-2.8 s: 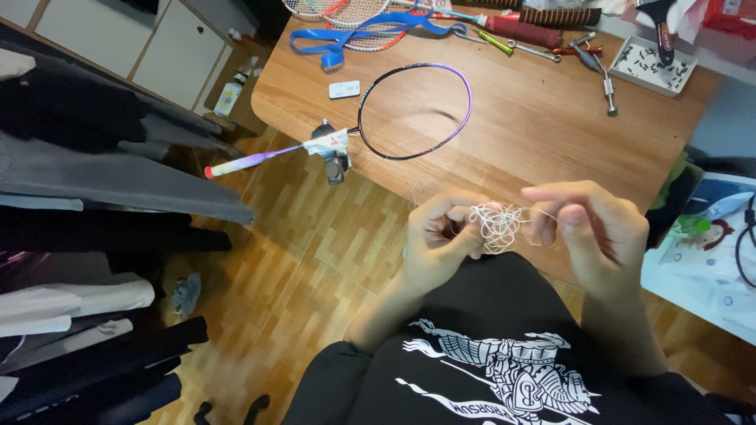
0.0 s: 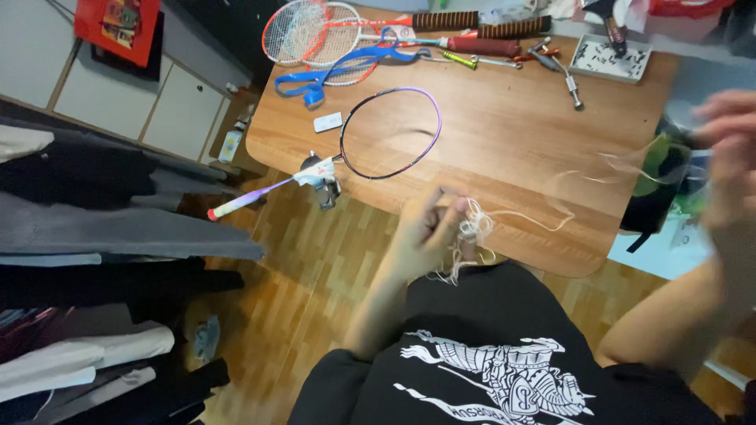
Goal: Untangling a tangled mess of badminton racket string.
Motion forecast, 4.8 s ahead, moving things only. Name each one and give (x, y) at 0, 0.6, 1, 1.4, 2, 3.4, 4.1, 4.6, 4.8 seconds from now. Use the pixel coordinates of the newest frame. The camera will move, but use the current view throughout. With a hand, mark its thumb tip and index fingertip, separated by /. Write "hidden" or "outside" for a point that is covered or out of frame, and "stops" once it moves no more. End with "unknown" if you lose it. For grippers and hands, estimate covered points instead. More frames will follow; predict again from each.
tangled white racket string: (475, 226) (473, 237) (473, 242) (452, 243) (458, 239) (463, 232) (466, 229) (471, 220) (468, 208)
left hand: (459, 204)/(466, 199) (450, 220)/(461, 211) (461, 235)/(463, 215) (461, 249)/(465, 231) (465, 238)/(459, 242) (465, 239)/(469, 235) (466, 235)/(471, 232) (473, 226)/(478, 226) (469, 218)/(474, 214)
right hand: (673, 160)/(666, 137) (501, 230)/(505, 228) (496, 223)/(503, 219) (476, 228)/(489, 222) (479, 229)/(495, 218) (471, 232)/(482, 223) (487, 222)/(495, 211) (485, 227)/(492, 207) (482, 223)/(484, 205)

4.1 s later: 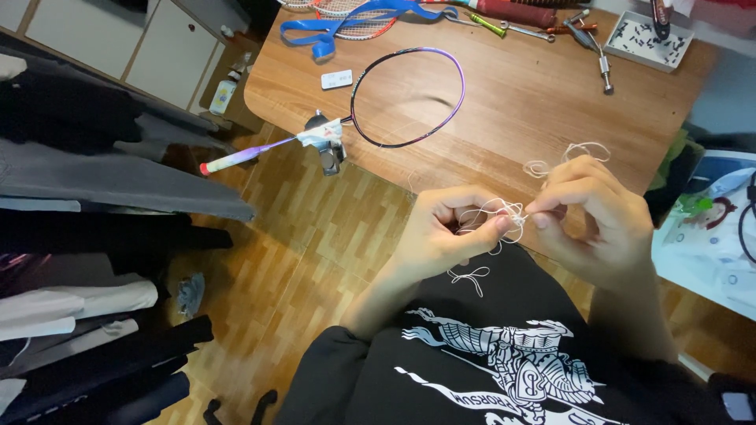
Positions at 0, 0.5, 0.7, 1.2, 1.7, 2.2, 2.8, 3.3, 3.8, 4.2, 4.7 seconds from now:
tangled white racket string: (503, 220) (511, 210) (508, 198) (470, 196) (461, 189) (441, 180) (452, 180) (455, 195) (456, 194) (449, 190) (450, 186)
left hand: (503, 226)/(508, 224) (512, 217)/(515, 217) (509, 208)/(513, 204) (483, 202)/(480, 198) (466, 193)/(466, 194) (436, 172)/(440, 170) (449, 175)/(456, 177) (458, 184)/(464, 187) (454, 186)/(457, 188) (450, 180)/(449, 183) (452, 179)/(450, 185)
right hand: (528, 214)/(541, 204) (525, 219)/(538, 199) (521, 215)/(527, 195) (498, 200)/(500, 197) (486, 201)/(491, 198) (541, 196)/(546, 128) (464, 186)/(465, 176) (469, 215)/(478, 198) (479, 205)/(487, 190) (501, 204)/(491, 202) (479, 203)/(473, 190)

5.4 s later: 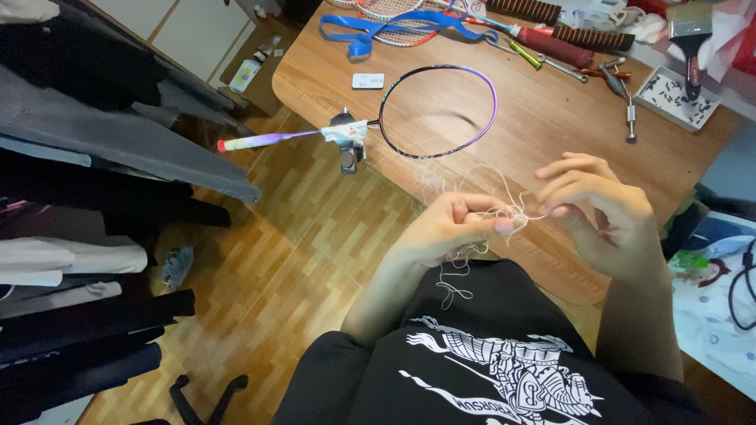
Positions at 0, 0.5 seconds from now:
tangled white racket string: (506, 217) (490, 205)
left hand: (500, 219)/(509, 220) (491, 209)/(498, 205)
right hand: (544, 212)/(545, 213) (589, 210)/(583, 220)

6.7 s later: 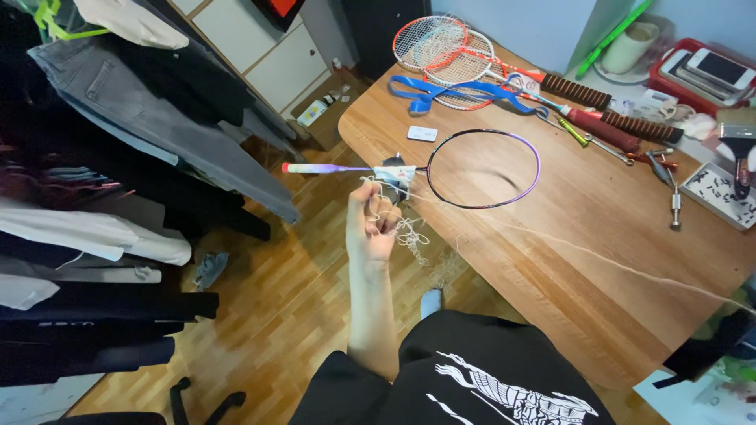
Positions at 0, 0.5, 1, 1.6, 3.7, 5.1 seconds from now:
tangled white racket string: (402, 224) (374, 225) (545, 250) (569, 246) (582, 252) (548, 257)
left hand: (368, 185)/(372, 194) (326, 181)/(335, 187) (544, 255)/(552, 252) (568, 246)/(587, 240) (544, 237)/(557, 244) (524, 227)/(560, 248)

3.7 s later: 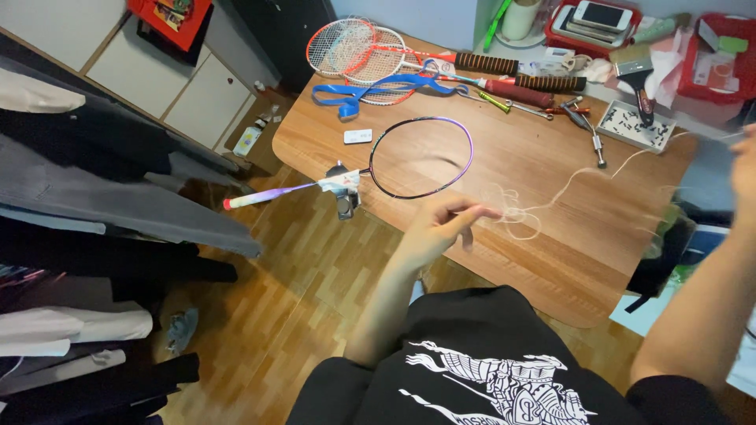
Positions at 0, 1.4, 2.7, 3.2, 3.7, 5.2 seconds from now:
tangled white racket string: (514, 216) (482, 228) (518, 236) (509, 226) (503, 217) (472, 194)
left hand: (477, 210)/(492, 214) (454, 206)/(491, 217) (491, 228)/(499, 209) (485, 234)/(488, 214) (473, 213)/(474, 199) (455, 197)/(460, 188)

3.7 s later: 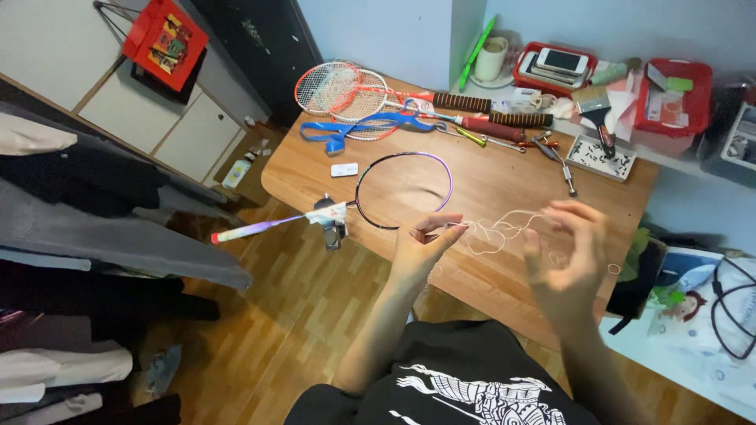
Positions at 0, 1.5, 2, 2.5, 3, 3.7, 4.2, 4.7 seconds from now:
tangled white racket string: (488, 233) (457, 211) (466, 217) (481, 222) (512, 210) (492, 189) (480, 193) (487, 204)
left hand: (459, 230)/(460, 216) (441, 215)/(446, 206) (459, 223)/(458, 216) (457, 221)/(457, 203) (485, 223)/(490, 210) (453, 202)/(458, 192) (448, 200)/(454, 186) (453, 211)/(464, 205)
right hand: (527, 233)/(540, 222) (489, 230)/(489, 190) (476, 211)/(472, 206) (547, 203)/(528, 191) (631, 174)/(614, 169) (749, 160)/(754, 141) outside/(748, 149) (678, 112)/(675, 76)

